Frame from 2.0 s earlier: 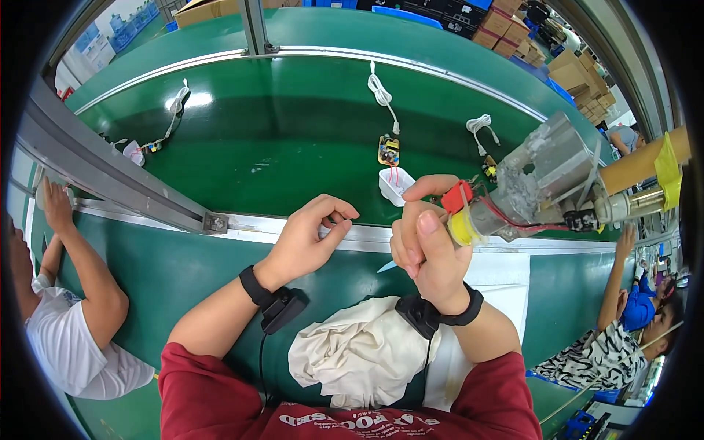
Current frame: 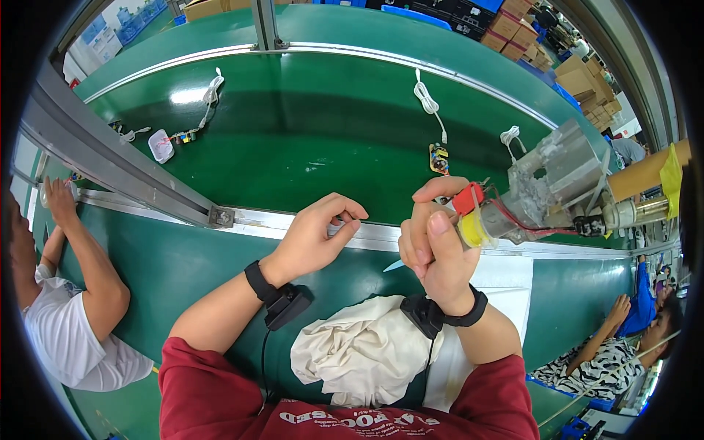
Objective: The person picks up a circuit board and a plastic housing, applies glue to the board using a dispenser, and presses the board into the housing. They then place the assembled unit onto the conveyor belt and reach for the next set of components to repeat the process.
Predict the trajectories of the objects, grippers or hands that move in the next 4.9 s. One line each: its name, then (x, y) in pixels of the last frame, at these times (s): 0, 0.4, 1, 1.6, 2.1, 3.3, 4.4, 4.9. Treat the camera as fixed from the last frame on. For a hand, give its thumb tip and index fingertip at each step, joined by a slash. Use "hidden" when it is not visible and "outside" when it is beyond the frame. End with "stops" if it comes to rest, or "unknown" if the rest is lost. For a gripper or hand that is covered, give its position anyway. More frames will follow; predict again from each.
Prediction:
glue dispenser with blue nozzle: (526, 200) (535, 201) (549, 213) (541, 209) hidden (529, 206) (526, 199) (529, 204)
circuit board with white housing and cable: (184, 137) (184, 137) (184, 137) (286, 128) (332, 145) (415, 265) (417, 260) (422, 257)
left hand: (353, 227)/(362, 216) (355, 228)/(364, 217) (318, 158)/(314, 132) (278, 137)/(276, 129) (307, 154)/(302, 142) (395, 281)/(409, 260) (396, 280)/(409, 260) (390, 275)/(408, 255)
right hand: (437, 211)/(421, 195) (445, 213)/(427, 195) (470, 234)/(453, 218) (471, 231)/(456, 217) unknown

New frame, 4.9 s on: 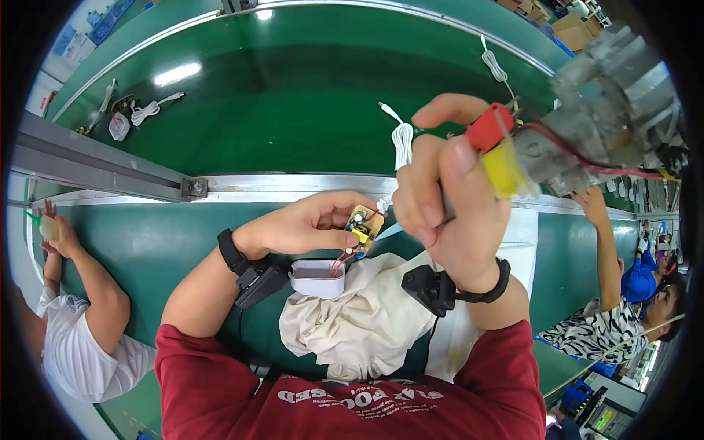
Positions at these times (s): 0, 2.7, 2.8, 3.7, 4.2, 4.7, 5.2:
glue dispenser with blue nozzle: (556, 143) (497, 121) (497, 121) (453, 110) (463, 121) (479, 110) (558, 45)
circuit board with white housing and cable: (362, 229) (388, 7) stops
circuit board with white housing and cable: (123, 108) (123, 108) (123, 108) (147, 106) (187, 96) (172, 107) (248, 258)
left hand: (358, 241)/(383, 213) (275, 180)/(277, 158) (272, 178)/(275, 155) (201, 97)/(209, 70) (185, 108)/(186, 85) (169, 117)/(179, 101) (266, 231)/(292, 219)
right hand: (463, 137)/(424, 115) (292, 169)/(294, 142) (289, 171)/(290, 144) (234, 193)/(238, 169) (248, 199)/(250, 174) (256, 185)/(251, 166) (255, 130)/(251, 115)

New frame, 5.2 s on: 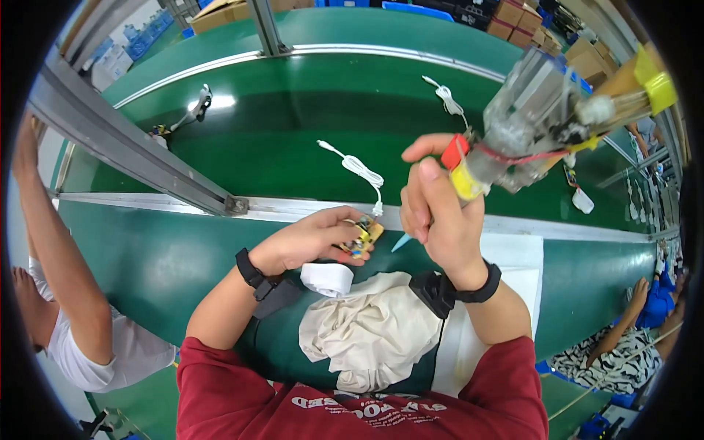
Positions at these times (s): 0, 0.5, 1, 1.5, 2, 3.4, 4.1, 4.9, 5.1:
glue dispenser with blue nozzle: (506, 143) (494, 157) (489, 162) (492, 155) (495, 151) (467, 166) (455, 170) (431, 173) (428, 174)
circuit board with white housing and cable: (361, 236) (365, 250) (363, 244) (363, 244) (369, 244) (396, 109) stops
left hand: (360, 229)/(373, 225) (370, 264)/(386, 245) (371, 262)/(387, 241) (373, 261)/(388, 243) (373, 261)/(388, 245) (317, 191)/(312, 160) (300, 186)/(306, 175) (286, 189)/(295, 177) (286, 189)/(294, 178)
right hand: (425, 162)/(410, 156) (411, 164)/(398, 158) (408, 168)/(408, 174) (414, 164)/(415, 175) (421, 158)/(406, 143) (364, 188)/(356, 173) (344, 193)/(340, 176) (318, 196)/(317, 181) (317, 199)/(316, 184)

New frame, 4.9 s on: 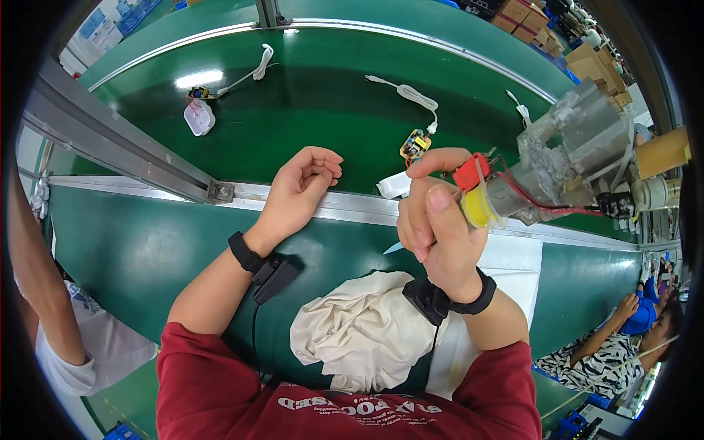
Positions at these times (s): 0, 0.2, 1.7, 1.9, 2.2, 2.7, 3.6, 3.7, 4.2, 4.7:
glue dispenser with blue nozzle: (536, 179) (533, 180) (529, 170) (533, 165) (537, 158) (546, 161) (537, 161) (536, 160) (541, 160) (536, 170)
circuit board with white housing and cable: (199, 95) (199, 95) (270, 91) (300, 115) (330, 208) (385, 260) (395, 246) (395, 245) (387, 241) (388, 167)
left hand: (328, 174)/(339, 162) (329, 174)/(338, 164) (274, 91)/(266, 97) (298, 100)/(305, 111) (321, 181)/(337, 183) (383, 273)/(396, 252) (390, 267)/(407, 243) (390, 266)/(407, 243) (384, 262)/(402, 241) (379, 171)/(393, 151)

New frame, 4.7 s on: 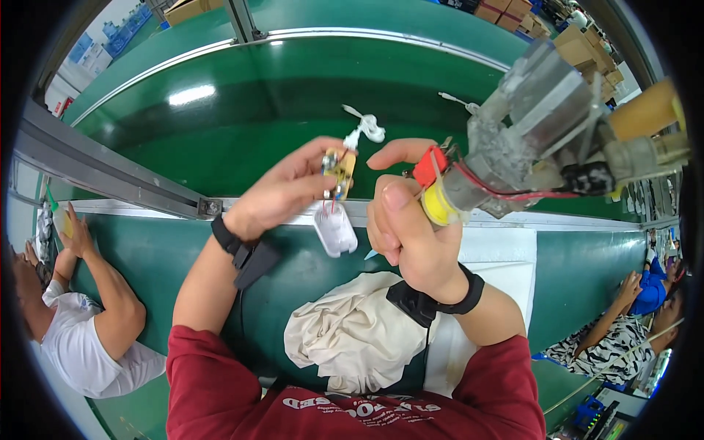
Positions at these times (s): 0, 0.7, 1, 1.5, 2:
circuit board with white housing and cable: (338, 174) (354, 117) stops
left hand: (341, 175)/(358, 151) (333, 187)/(319, 154) (340, 220)/(340, 196) (335, 215)/(338, 201) (328, 208)/(329, 194)

